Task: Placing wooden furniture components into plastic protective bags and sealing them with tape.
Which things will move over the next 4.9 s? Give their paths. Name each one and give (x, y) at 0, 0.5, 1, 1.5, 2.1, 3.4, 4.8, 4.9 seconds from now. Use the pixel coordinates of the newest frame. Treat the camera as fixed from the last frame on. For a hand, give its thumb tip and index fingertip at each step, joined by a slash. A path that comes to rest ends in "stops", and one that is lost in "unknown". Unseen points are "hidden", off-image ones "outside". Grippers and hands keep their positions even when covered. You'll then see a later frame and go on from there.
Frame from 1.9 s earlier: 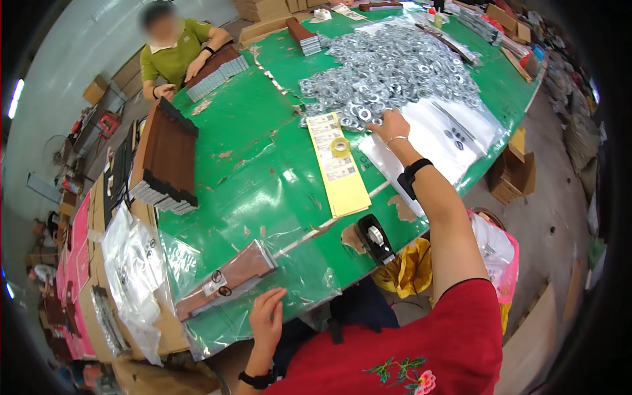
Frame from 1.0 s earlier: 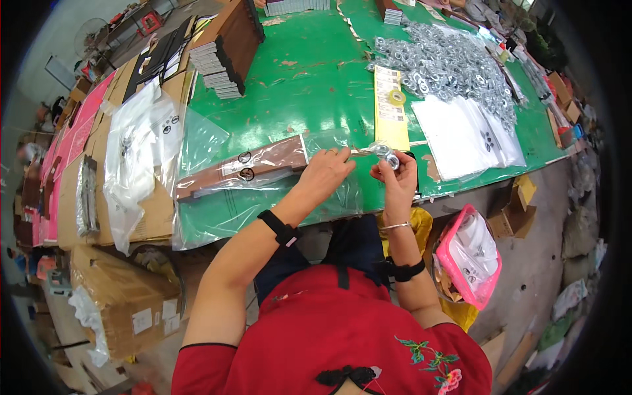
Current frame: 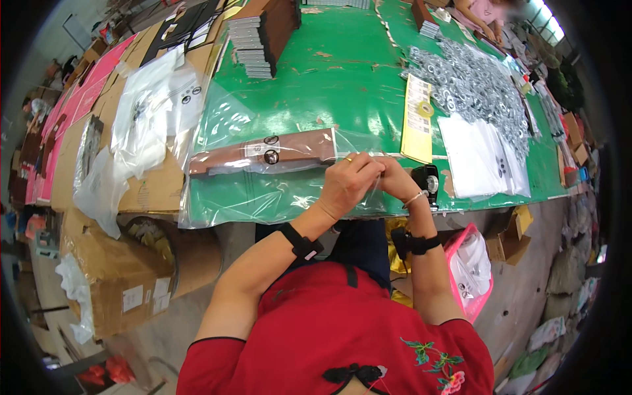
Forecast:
small packet of metal washers: (335, 175) (261, 182) stops
left hand: (375, 173)/(379, 168) (364, 189)/(375, 178) (318, 198)/(333, 184) (340, 181)/(352, 168) (349, 178)/(358, 164) (318, 174)/(330, 151) stops
right hand: (366, 178)/(361, 167) (362, 174)/(352, 160) (382, 126)/(386, 116) (351, 142)/(359, 135) (374, 137)/(377, 135) (367, 136)/(367, 138) (357, 133)/(357, 134) (343, 132)/(344, 134)

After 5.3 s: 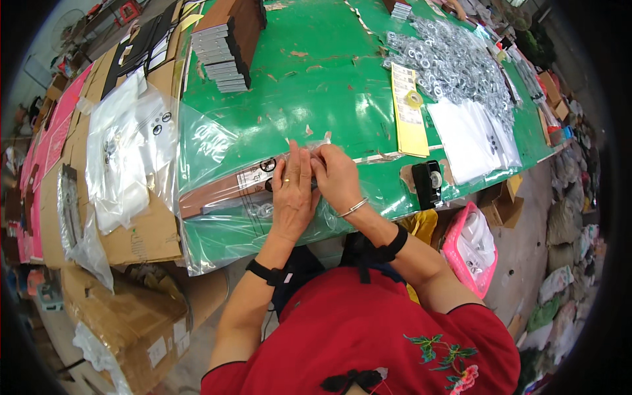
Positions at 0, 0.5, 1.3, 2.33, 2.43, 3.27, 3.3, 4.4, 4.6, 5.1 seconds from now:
brown wooden boards in clear plastic bag: (258, 179) (255, 180) (257, 178) (256, 180) (257, 179) (257, 180) (257, 179) (253, 185) (263, 187) (281, 203)
left hand: (317, 186)/(306, 150) (305, 170)/(315, 143) (314, 164)/(307, 146) (306, 180)/(308, 146) (306, 180)/(308, 145) (306, 178)/(310, 145) (305, 179)/(310, 146) (296, 206)/(296, 169) (241, 239)/(233, 208) (202, 205)/(202, 197)
right hand: (312, 161)/(316, 158) (308, 172)/(309, 161) (347, 206)/(363, 183) (345, 227)/(343, 212) (342, 224)/(342, 209) (347, 201)/(325, 192) (345, 200)/(324, 192) (319, 170)/(313, 156) (331, 177)/(324, 164) (349, 189)/(344, 177)

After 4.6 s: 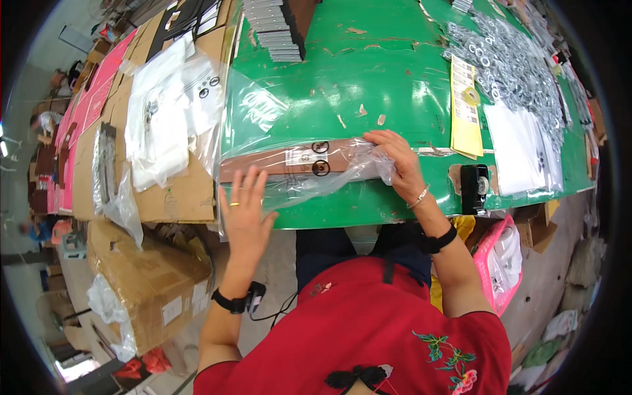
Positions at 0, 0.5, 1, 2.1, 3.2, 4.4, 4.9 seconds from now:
brown wooden boards in clear plastic bag: (306, 162) (323, 180) (328, 176) (320, 178) (318, 176) (349, 167) (354, 169)
left hand: (276, 211)/(273, 179) (241, 172)/(242, 164) (246, 156)/(246, 159) (383, 169)/(375, 143) (382, 153)/(372, 133) (403, 178)/(417, 155) (398, 178)/(412, 161)
right hand: (377, 161)/(372, 147) (394, 177)/(390, 164) (400, 173)/(387, 156) (383, 157)/(389, 145) (379, 141)/(382, 145) (417, 157)/(418, 131) (431, 167)/(436, 144)

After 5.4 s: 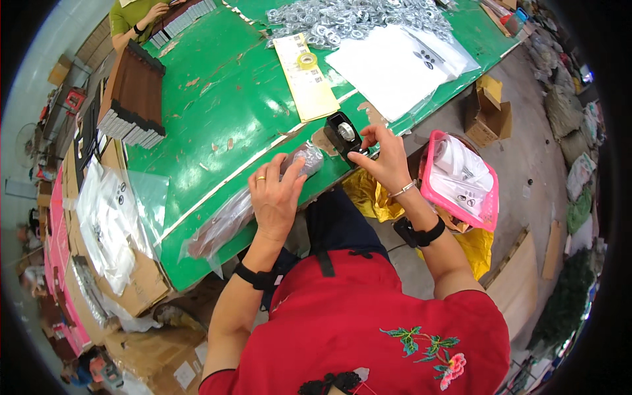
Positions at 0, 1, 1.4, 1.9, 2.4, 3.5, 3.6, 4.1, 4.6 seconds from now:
brown wooden boards in clear plastic bag: (253, 201) (256, 202) (256, 203) (261, 209) (264, 215) (261, 207) (260, 205) (255, 198) (246, 198)
left hand: (302, 179)/(299, 161) (303, 179)/(300, 161) (302, 178)/(299, 161) (312, 180)/(313, 164) (321, 186)/(328, 169) (316, 177)/(311, 163) (315, 177)/(306, 161) (307, 168)/(291, 151) (295, 163)/(267, 132)
right hand: (352, 157)/(365, 138) (364, 165)/(366, 165) (364, 167)/(368, 170) (310, 154)/(315, 154) (319, 158)/(328, 148) (329, 165)/(338, 145) (327, 165)/(335, 146) (320, 163)/(328, 140) (299, 147)/(282, 130)

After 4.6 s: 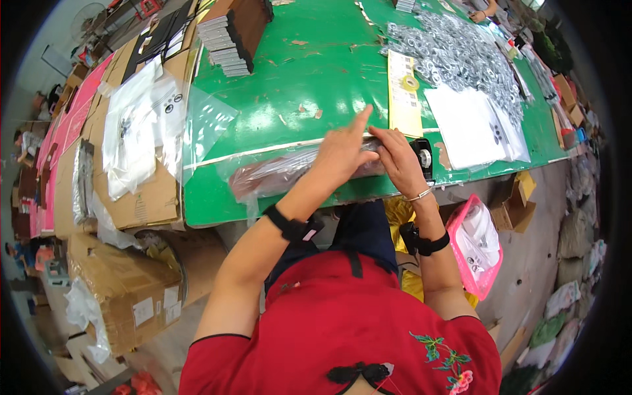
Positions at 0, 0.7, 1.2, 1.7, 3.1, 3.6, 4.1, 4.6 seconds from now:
left hand: (369, 160)/(358, 121) (249, 196)/(245, 195) (244, 167)/(246, 168) (238, 162)/(246, 165) (240, 175)/(243, 182) (248, 183)/(242, 186) (244, 173)/(238, 177) (271, 190)/(265, 150)
right hand: (381, 149)/(374, 127) (368, 166)/(369, 142) (372, 168)/(375, 148) (327, 174)/(335, 157) (315, 172)/(318, 168) (315, 169)/(318, 165) (315, 164)/(317, 162) (314, 164)/(316, 162)

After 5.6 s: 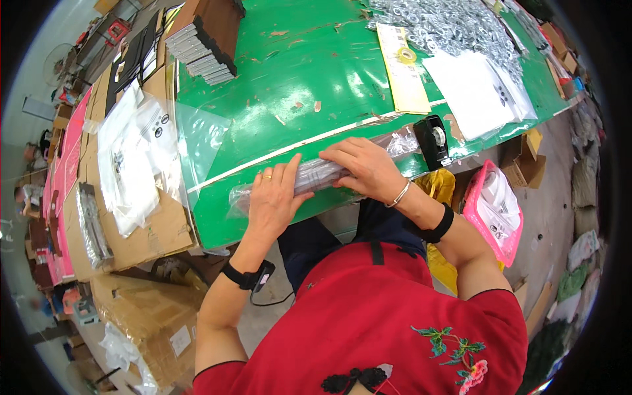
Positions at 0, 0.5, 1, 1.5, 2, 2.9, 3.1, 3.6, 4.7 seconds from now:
brown wooden boards in clear plastic bag: (325, 171) (324, 170) (322, 172) (324, 171) (335, 168) (358, 158) (376, 151) (374, 151) (325, 162)
left hand: (307, 196)/(295, 155) (309, 195)/(307, 167) (300, 180)/(303, 172) (293, 184)/(309, 163) (307, 202)/(312, 174) (323, 205)/(325, 178) (336, 198)/(339, 171) (336, 193)/(342, 165) (313, 191)/(325, 169)
right hand: (340, 187)/(324, 154) (336, 182)/(334, 163) (330, 167)/(333, 162) (327, 161)/(329, 158) (410, 161)/(428, 147) (426, 147)/(438, 139) (430, 146)/(441, 139) (436, 170)/(435, 166) (330, 159)/(332, 157)

